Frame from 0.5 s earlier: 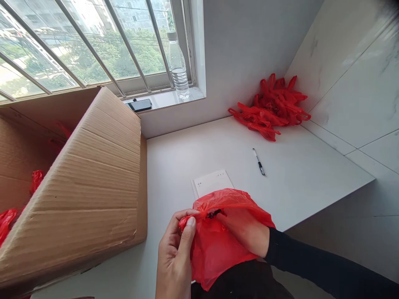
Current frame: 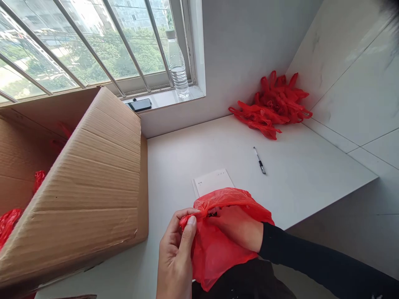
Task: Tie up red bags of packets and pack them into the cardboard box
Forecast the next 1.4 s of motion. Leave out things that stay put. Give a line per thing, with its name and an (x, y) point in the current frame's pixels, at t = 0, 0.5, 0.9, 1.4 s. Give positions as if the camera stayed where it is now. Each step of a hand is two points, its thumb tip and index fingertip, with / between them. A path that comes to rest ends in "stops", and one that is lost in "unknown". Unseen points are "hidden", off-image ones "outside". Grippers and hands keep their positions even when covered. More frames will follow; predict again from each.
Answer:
bunch of red-gold and black packets: (213, 216) (220, 217) (226, 218) (225, 221)
left hand: (198, 216)/(196, 211) (191, 216)/(185, 201) (205, 223)/(205, 218) (213, 221)/(214, 227)

